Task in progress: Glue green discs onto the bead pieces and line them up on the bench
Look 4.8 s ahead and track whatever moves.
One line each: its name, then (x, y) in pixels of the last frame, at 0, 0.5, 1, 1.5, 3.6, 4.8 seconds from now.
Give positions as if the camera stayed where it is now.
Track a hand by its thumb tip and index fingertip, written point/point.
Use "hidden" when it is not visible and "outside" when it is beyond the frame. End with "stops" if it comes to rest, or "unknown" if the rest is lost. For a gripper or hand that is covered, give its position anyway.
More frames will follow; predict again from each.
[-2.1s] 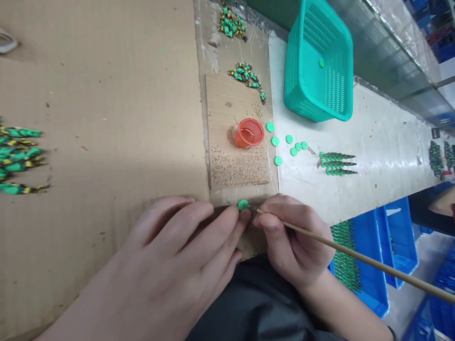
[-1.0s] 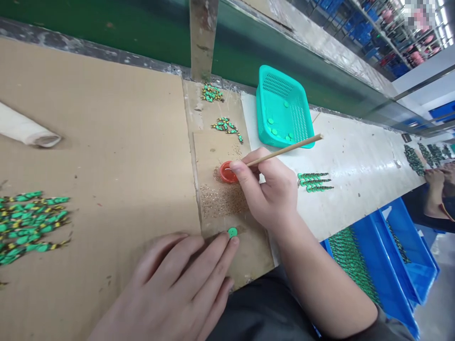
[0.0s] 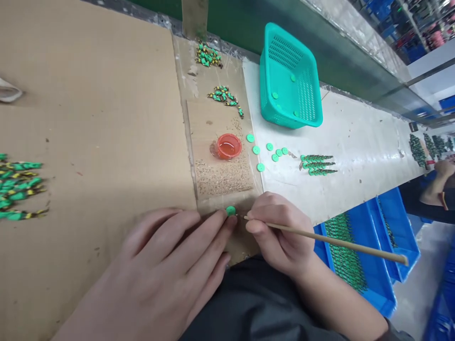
long wooden glue applicator stick: (323, 239) (316, 229) (311, 224) (319, 195) (318, 225) (306, 197)
left hand: (225, 259)/(231, 228) (224, 258)/(235, 225) (223, 260)/(234, 226) (224, 250)/(232, 223) unknown
right hand: (248, 226)/(245, 231) (242, 222)/(241, 233) (240, 220)/(241, 230) (272, 198)/(267, 211) (310, 225)/(307, 216) (294, 212)/(286, 219)

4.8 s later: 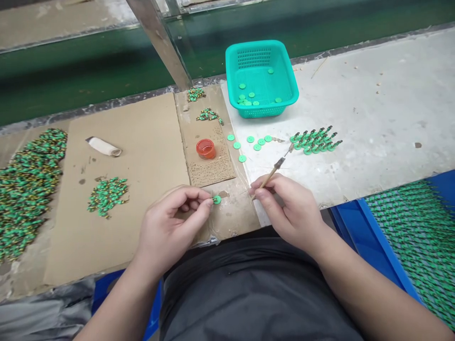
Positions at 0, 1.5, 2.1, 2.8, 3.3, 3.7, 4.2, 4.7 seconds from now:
long wooden glue applicator stick: (270, 175) (223, 194) (250, 176) (243, 171) (229, 177) (221, 179) (250, 168) (244, 178)
left hand: (207, 201)/(206, 204) (209, 202)/(212, 204) (212, 204)/(215, 205) (217, 202)/(217, 203) (217, 203)/(216, 207) (216, 203)/(216, 208) (216, 204)/(219, 203) (216, 203)/(216, 204)
right hand: (256, 191)/(251, 198) (213, 203)/(213, 213) (231, 195)/(235, 203) (222, 195)/(221, 204) (217, 200)/(214, 207) (217, 198)/(214, 205) (221, 195)/(228, 205) (215, 199)/(222, 210)

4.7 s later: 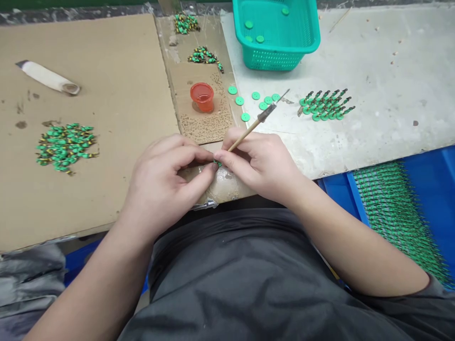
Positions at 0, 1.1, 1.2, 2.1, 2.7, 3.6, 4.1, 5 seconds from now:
long wooden glue applicator stick: (249, 131) (265, 136) (264, 140) (243, 128) (314, 143) (348, 180) (358, 180) (335, 185)
small green disc: (218, 163) (218, 163) (218, 163) (218, 163) (222, 171) (312, 112) hidden hidden
green, gold and black bead piece: (215, 162) (219, 164) (220, 163) (219, 164) (216, 163) (309, 104) (308, 102) hidden
left hand: (211, 162)/(212, 165) (213, 167)/(223, 161) (214, 166)/(221, 163) (214, 167)/(218, 166) (218, 159)/(215, 167) (319, 101)/(302, 113) (317, 97)/(304, 105) (253, 134)/(236, 145)
right hand: (213, 152)/(220, 168) (222, 154)/(232, 174) (222, 157)/(231, 174) (206, 155)/(227, 170) (267, 152)/(273, 167) (315, 178)/(311, 193) (331, 177)/(327, 193) (326, 211)/(319, 169)

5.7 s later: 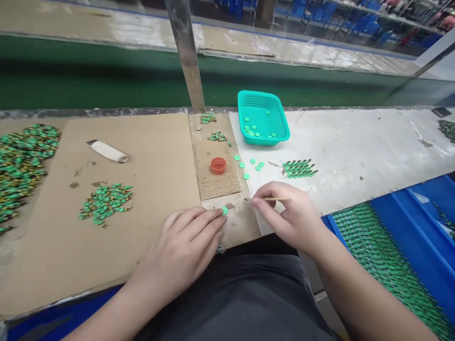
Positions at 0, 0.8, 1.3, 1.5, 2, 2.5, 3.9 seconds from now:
long wooden glue applicator stick: (272, 199) (251, 151) (247, 153) (248, 153) (260, 195) (256, 218) (263, 171)
left hand: (216, 230)/(226, 220) (219, 247)/(228, 223) unknown
right hand: (255, 198)/(257, 208) (217, 159)/(222, 170) (216, 160)/(220, 172) (215, 160)/(220, 172) (232, 196)/(227, 196) (225, 211)/(225, 214) (248, 170)/(251, 183)

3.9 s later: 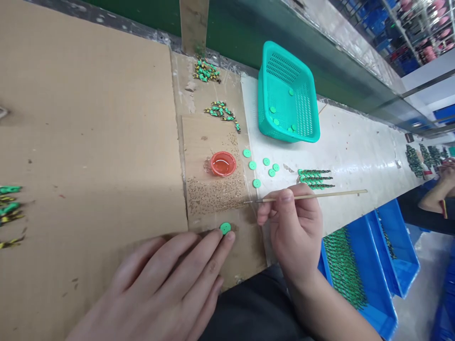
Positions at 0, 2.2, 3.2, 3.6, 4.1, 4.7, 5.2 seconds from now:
long wooden glue applicator stick: (307, 196) (310, 185) (314, 278) (314, 279) (324, 247) (283, 140) (290, 141)
left hand: (220, 292)/(228, 249) (220, 283)/(230, 245) (211, 288)/(225, 260) (211, 291)/(227, 262) (213, 290)/(230, 253) (221, 279)/(229, 237) (220, 280)/(230, 238)
right hand: (280, 187)/(278, 205) (287, 173)/(285, 196) (247, 242)/(238, 249) (242, 243)/(237, 250) (264, 227)/(262, 239) (226, 147)/(234, 176) (226, 144)/(235, 174)

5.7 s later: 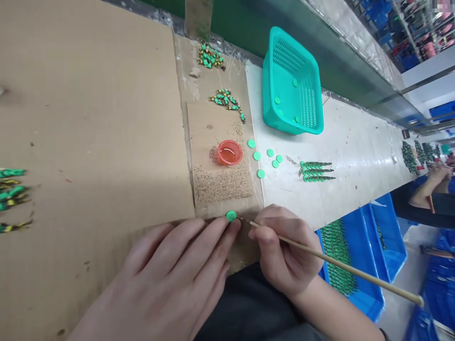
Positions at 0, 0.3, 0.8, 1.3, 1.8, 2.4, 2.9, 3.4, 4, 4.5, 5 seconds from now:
long wooden glue applicator stick: (331, 260) (318, 249) (318, 250) (335, 221) (332, 222) (308, 255) (351, 277) (313, 237) (317, 249) (304, 216) (305, 210)
left hand: (217, 274)/(231, 240) (215, 275)/(228, 245) (213, 273)/(227, 246) (228, 260)/(236, 221) (225, 260)/(234, 245) unknown
right hand: (264, 230)/(258, 240) (252, 228)/(250, 240) (250, 230)/(250, 241) (301, 211)/(293, 229) (306, 217)/(289, 227) (315, 245)/(291, 207) (381, 308)/(346, 255) (317, 250)/(301, 220) (306, 253)/(306, 265) (287, 231)/(287, 243) (284, 228)/(283, 238)

